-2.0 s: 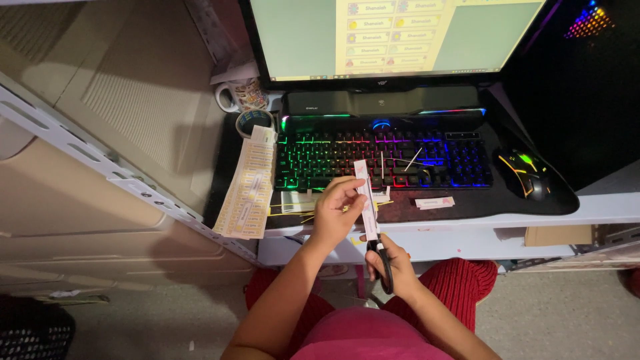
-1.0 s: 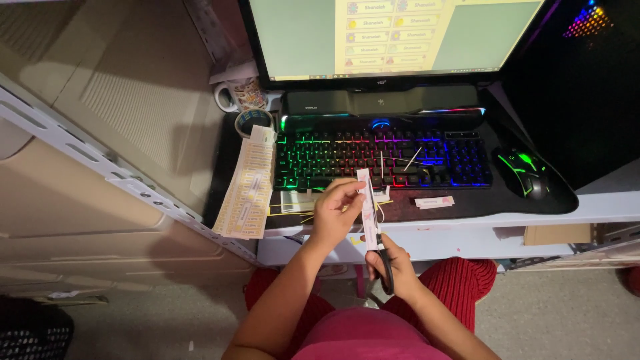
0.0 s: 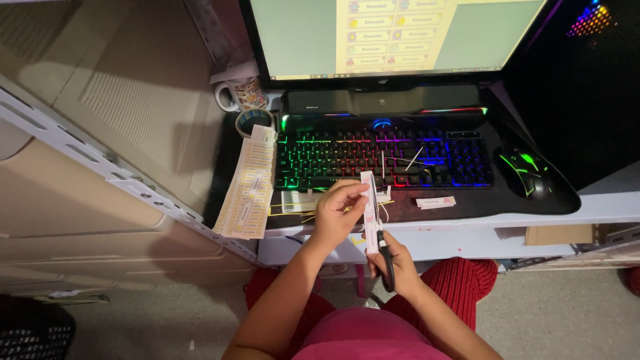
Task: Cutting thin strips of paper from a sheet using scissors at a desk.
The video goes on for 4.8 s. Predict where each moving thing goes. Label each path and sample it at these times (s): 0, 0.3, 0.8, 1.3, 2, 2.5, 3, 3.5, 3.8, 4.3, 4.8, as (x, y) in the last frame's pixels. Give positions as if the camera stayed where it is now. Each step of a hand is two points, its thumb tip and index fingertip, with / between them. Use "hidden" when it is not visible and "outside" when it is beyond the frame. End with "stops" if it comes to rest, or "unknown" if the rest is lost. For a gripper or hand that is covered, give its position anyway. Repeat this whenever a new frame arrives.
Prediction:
black-handled scissors: (380, 240) (380, 240) (382, 231) (381, 228) (382, 230) (400, 213) (391, 210) (382, 184) (345, 168) (370, 172) (389, 167)
pink printed label strip with yellow backing: (369, 212) (369, 211) (356, 195) (361, 199) (333, 177) (332, 179) (330, 173) (316, 178) (314, 174) (317, 165) (304, 163)
left hand: (365, 199)/(368, 186) (366, 198)/(367, 186) (361, 195)/(359, 180) (356, 200)/(362, 185) (348, 187)/(354, 185) (351, 191)/(354, 188) (345, 189)/(349, 189) (307, 189)/(307, 189) (306, 188)/(308, 184) (306, 179)/(309, 175) (299, 180)/(301, 178)
right hand: (369, 252)/(365, 240) (368, 251)/(364, 240) (373, 250)/(367, 240) (371, 249)/(366, 239) (371, 251)/(368, 238) (384, 233)/(383, 215) (374, 228)/(380, 209) (368, 206)/(373, 193) (340, 195)/(343, 168) (365, 201)/(372, 180) (383, 194)/(391, 171)

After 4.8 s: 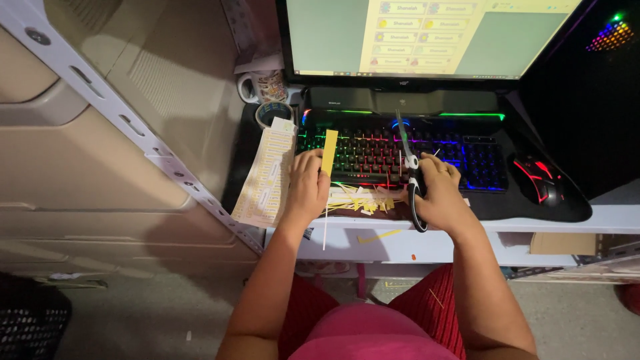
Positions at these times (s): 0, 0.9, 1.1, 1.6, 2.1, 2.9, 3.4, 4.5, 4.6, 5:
black-handled scissors: (412, 167) (360, 160) (360, 160) (417, 151) (398, 200) (414, 199) (425, 212) (471, 210) (474, 211) (467, 214)
pink printed label strip with yellow backing: (328, 158) (345, 160) (347, 159) (342, 158) (337, 159) (355, 206) (381, 217) (395, 233) (396, 232) (381, 221)
left hand: (322, 174)/(324, 173) (332, 176)/(334, 173) (335, 174)/(335, 172) (332, 173)/(331, 170) (333, 173)/(330, 171) (363, 202)/(364, 190) (392, 212)/(391, 200) (379, 298)/(418, 218) (366, 301)/(417, 214) (406, 226)/(412, 220)
right hand: (405, 193)/(413, 171) (365, 189)/(366, 163) (363, 187)/(365, 162) (415, 178)/(426, 158) (393, 230)/(393, 208) (399, 218)/(393, 204) (408, 238)/(409, 207) (429, 221)/(454, 200) (429, 221)/(456, 201) (426, 223)/(449, 206)

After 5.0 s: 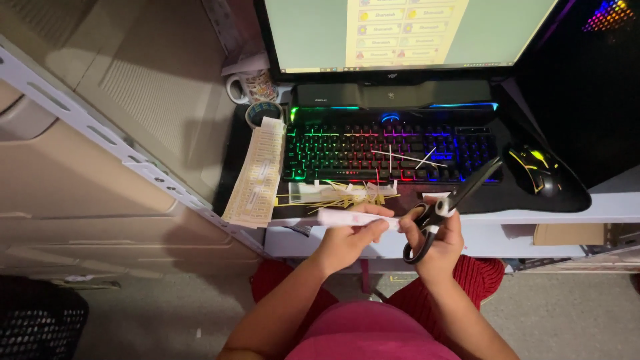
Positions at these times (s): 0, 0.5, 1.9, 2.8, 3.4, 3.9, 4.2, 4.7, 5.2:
black-handled scissors: (443, 209) (408, 235) (384, 252) (380, 250) (377, 245) (380, 237) (375, 240) (375, 237) (369, 238)
pink printed label strip with yellow backing: (359, 219) (331, 200) (328, 211) (327, 209) (327, 204) (325, 191) (350, 160) stops
left hand: (383, 223)/(390, 217) (358, 197)/(355, 198) (357, 203)/(353, 207) (353, 201)/(347, 207) (352, 197)/(348, 202) (347, 186)/(342, 186) (351, 189)/(339, 171) (351, 190)/(352, 177) (353, 193)/(350, 177)
right hand: (404, 220)/(425, 201) (398, 265)/(391, 234) (386, 280)/(367, 259) (381, 276)/(364, 260) (378, 270)/(363, 255) (384, 258)/(364, 248) (379, 262)/(363, 249) (374, 260)/(361, 243) (368, 258)/(357, 242)

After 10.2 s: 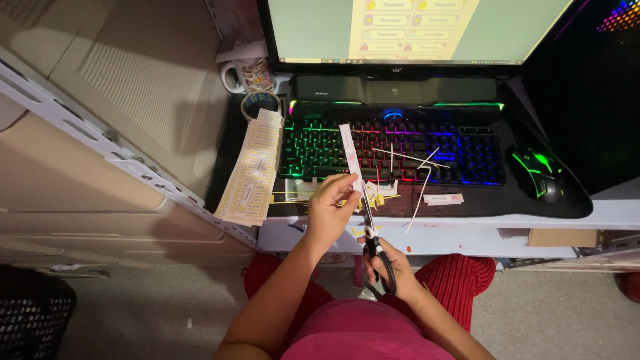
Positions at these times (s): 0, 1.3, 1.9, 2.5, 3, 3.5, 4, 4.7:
pink printed label strip with yellow backing: (352, 160) (353, 160) (354, 167) (355, 168) (355, 169) (357, 173) stops

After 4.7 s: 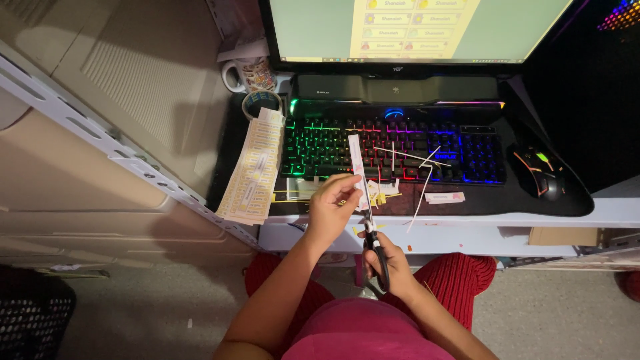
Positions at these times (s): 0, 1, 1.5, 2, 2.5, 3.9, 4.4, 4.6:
pink printed label strip with yellow backing: (359, 173) (360, 179) (358, 181) (361, 184) (362, 185) (362, 194) stops

